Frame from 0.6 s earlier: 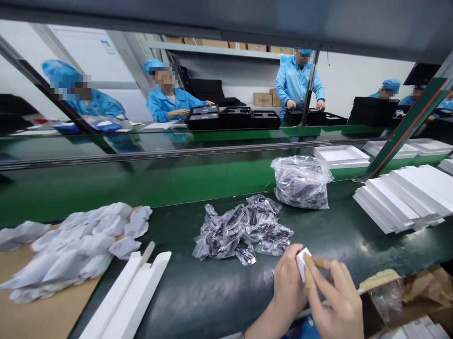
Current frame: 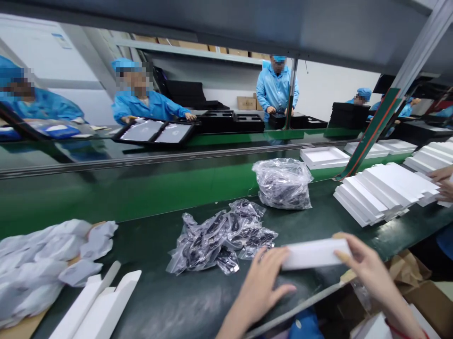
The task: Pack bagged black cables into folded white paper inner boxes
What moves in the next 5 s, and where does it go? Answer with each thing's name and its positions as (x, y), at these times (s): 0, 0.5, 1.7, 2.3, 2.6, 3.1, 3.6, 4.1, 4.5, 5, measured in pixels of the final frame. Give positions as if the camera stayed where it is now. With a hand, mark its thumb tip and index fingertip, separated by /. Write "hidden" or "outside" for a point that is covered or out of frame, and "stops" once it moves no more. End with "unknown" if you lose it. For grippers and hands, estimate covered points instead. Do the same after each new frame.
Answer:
long white paper box: (316, 253) (358, 203) (350, 208) stops
long white paper box: (112, 309) (121, 293) (243, 255) (244, 276) (247, 280) (247, 271) (254, 263) (252, 269) (247, 271) (245, 272)
bagged black cable: hidden hidden (303, 235) (279, 270) (291, 259) (321, 270) (273, 258) hidden hidden hidden
left hand: (291, 282)/(290, 252) (139, 286)/(131, 294) (268, 258)/(253, 240) (276, 278)/(268, 260) (286, 274)/(268, 255) (280, 273)/(267, 256) (277, 263)/(260, 249) (277, 265)/(261, 253) (273, 268)/(262, 256) (274, 271)/(252, 255)
right hand: (337, 249)/(335, 238) (372, 206)/(371, 201) (296, 235)/(297, 220) (282, 275)/(280, 262) (290, 265)/(293, 258) (307, 271)/(307, 266) (278, 266)/(274, 251) (274, 270)/(263, 265) (265, 273)/(259, 261) (268, 273)/(257, 264)

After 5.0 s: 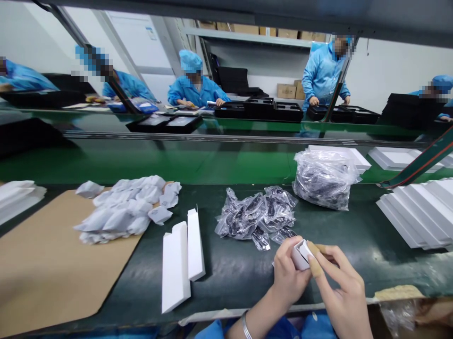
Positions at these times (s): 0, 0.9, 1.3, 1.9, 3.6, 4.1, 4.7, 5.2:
long white paper box: (301, 256) (308, 260) (359, 233) (401, 219) (398, 222) stops
long white paper box: (195, 245) (195, 245) (195, 245) (202, 232) (311, 250) (319, 265) (319, 255) (316, 265)
bagged black cable: hidden hidden hidden hidden (344, 265) (350, 269) (339, 254) (323, 264)
left hand: (313, 263)/(293, 241) (308, 268)/(311, 252) (277, 244)/(274, 228) (212, 231)/(201, 228) (316, 267)/(306, 236) (328, 271)/(324, 254) (325, 257)/(316, 240) (320, 261)/(321, 257)
right hand: (313, 263)/(302, 252) (326, 271)/(316, 255) (421, 258)/(388, 253) (394, 227)/(394, 216) (356, 281)/(357, 264) (363, 293)/(339, 274) (348, 263)/(324, 242) (332, 268)/(322, 252)

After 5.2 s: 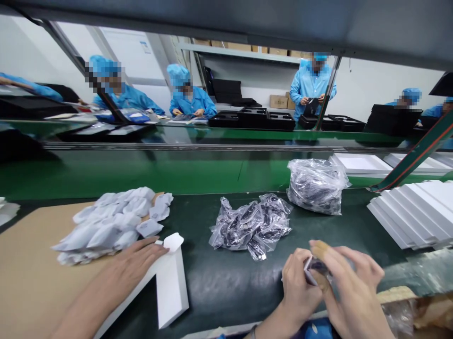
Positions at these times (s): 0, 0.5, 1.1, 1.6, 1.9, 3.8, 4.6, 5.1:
long white paper box: (311, 270) (315, 261) (314, 268) (315, 268) (319, 268) hidden hidden hidden
long white paper box: (134, 287) (134, 287) (134, 287) (134, 287) (134, 287) hidden hidden (269, 255)
bagged black cable: (318, 268) (307, 262) hidden hidden hidden hidden hidden hidden
left hand: (316, 267)/(316, 262) (312, 264)/(309, 259) (317, 270)/(314, 257) (318, 270)/(317, 261) (311, 280)/(312, 256) unknown
right hand: (326, 271)/(316, 257) (309, 278)/(307, 271) (320, 278)/(311, 265) (321, 289)/(314, 276) (325, 276)/(319, 252) unknown

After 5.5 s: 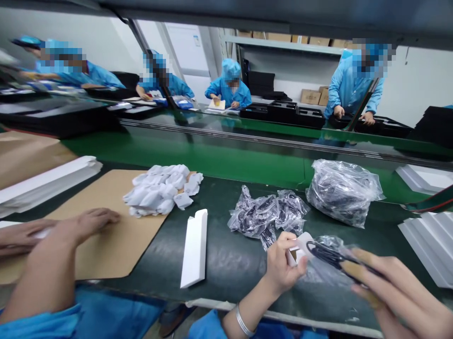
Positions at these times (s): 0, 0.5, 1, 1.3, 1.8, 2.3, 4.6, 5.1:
long white paper box: (296, 251) (305, 256) (298, 246) (304, 256) (306, 255) (307, 264) (427, 249) (410, 252)
long white paper box: (194, 250) (194, 250) (194, 250) (194, 250) (194, 250) (194, 250) (194, 250) (210, 230)
bagged black cable: (338, 261) (319, 257) (305, 248) (307, 260) (307, 256) (314, 262) hidden hidden
left hand: (306, 259)/(299, 246) (316, 262)/(307, 247) (305, 249)/(293, 230) (307, 258)/(300, 241) (312, 258)/(304, 243) (318, 269)/(310, 242) (224, 218)/(211, 214) (217, 226)/(209, 218)
right hand: (360, 288)/(344, 273) (332, 279)/(334, 295) (319, 250)/(316, 239) (323, 252)/(317, 248) (336, 262)/(316, 255) (330, 268)/(310, 259) (434, 272)/(435, 270) (366, 255)/(365, 246)

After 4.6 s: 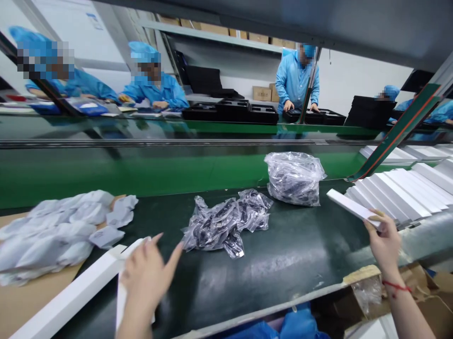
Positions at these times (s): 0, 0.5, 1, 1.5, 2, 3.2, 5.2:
long white paper box: (354, 208) (345, 214) (345, 214) (345, 214) (345, 214) (345, 214) hidden
long white paper box: (131, 278) (142, 262) (149, 269) (220, 242) (249, 262) (256, 264) (363, 207)
long white paper box: (71, 297) (71, 297) (71, 297) (71, 297) (71, 297) (71, 297) (132, 258)
bagged black cable: hidden hidden (240, 247) (296, 244) (296, 259) (276, 257) hidden
left hand: (171, 240)/(153, 240) (163, 253)/(149, 246) (174, 259)/(163, 252) (245, 243)/(228, 228) (274, 256)/(275, 242) (282, 258)/(266, 239) (151, 247)/(133, 253)
right hand: (363, 223)/(364, 221) (321, 227)/(320, 220) (240, 248)/(237, 239) (300, 249)/(294, 241) (302, 290)/(282, 269) (282, 260)/(275, 251) (375, 222)/(380, 211)

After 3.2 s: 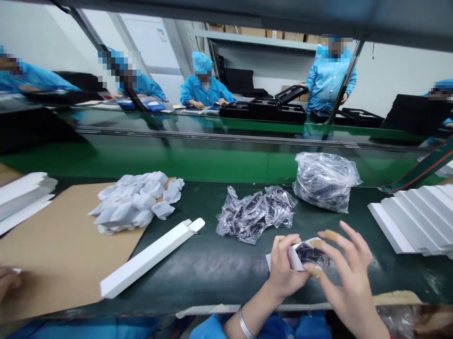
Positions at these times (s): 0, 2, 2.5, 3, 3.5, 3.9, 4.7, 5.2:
long white paper box: (299, 256) (406, 222) (391, 227) stops
long white paper box: (149, 259) (183, 229) (196, 222) (275, 235) (278, 240) (283, 236) (289, 234) (290, 256)
bagged black cable: hidden hidden hidden (289, 227) (293, 222) (326, 256) (318, 236) (323, 258)
left hand: (313, 257)/(298, 235) (196, 223)/(182, 224) (210, 221)/(187, 210) (279, 243)/(270, 236) (286, 246)/(283, 243) (308, 250)/(300, 243) (308, 239)/(298, 232) (310, 268)/(308, 245)
right hand: (316, 259)/(309, 248) (420, 241)/(427, 230) (340, 226)/(341, 215) (296, 223)/(295, 222) (297, 222)/(299, 220) (357, 265)/(332, 260) (328, 242)/(331, 258) (330, 257)/(333, 273)

